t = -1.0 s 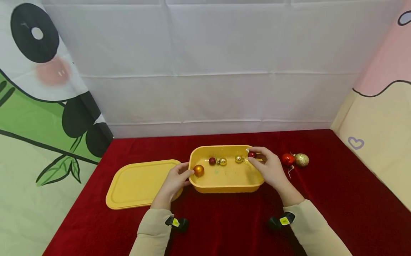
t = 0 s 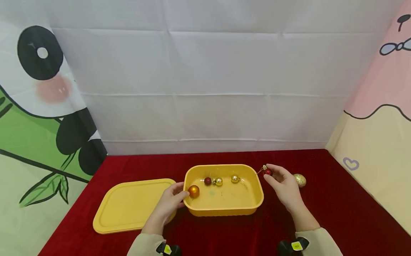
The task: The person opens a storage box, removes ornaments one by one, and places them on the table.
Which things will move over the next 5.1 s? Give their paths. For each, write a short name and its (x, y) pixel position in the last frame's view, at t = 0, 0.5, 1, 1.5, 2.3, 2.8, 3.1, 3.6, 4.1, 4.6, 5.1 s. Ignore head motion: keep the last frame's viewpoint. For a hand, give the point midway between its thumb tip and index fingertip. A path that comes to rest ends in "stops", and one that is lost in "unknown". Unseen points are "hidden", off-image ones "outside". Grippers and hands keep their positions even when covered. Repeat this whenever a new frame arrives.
small shiny red ball ornament: (268, 171) (281, 166) (295, 168) (303, 170) (303, 181) (301, 185) (300, 186) hidden hidden hidden (302, 184)
right hand: (259, 170) (272, 165) (285, 167) (294, 168) (296, 180) (293, 185) (292, 187) (293, 181) (291, 174) (273, 173) (260, 171)

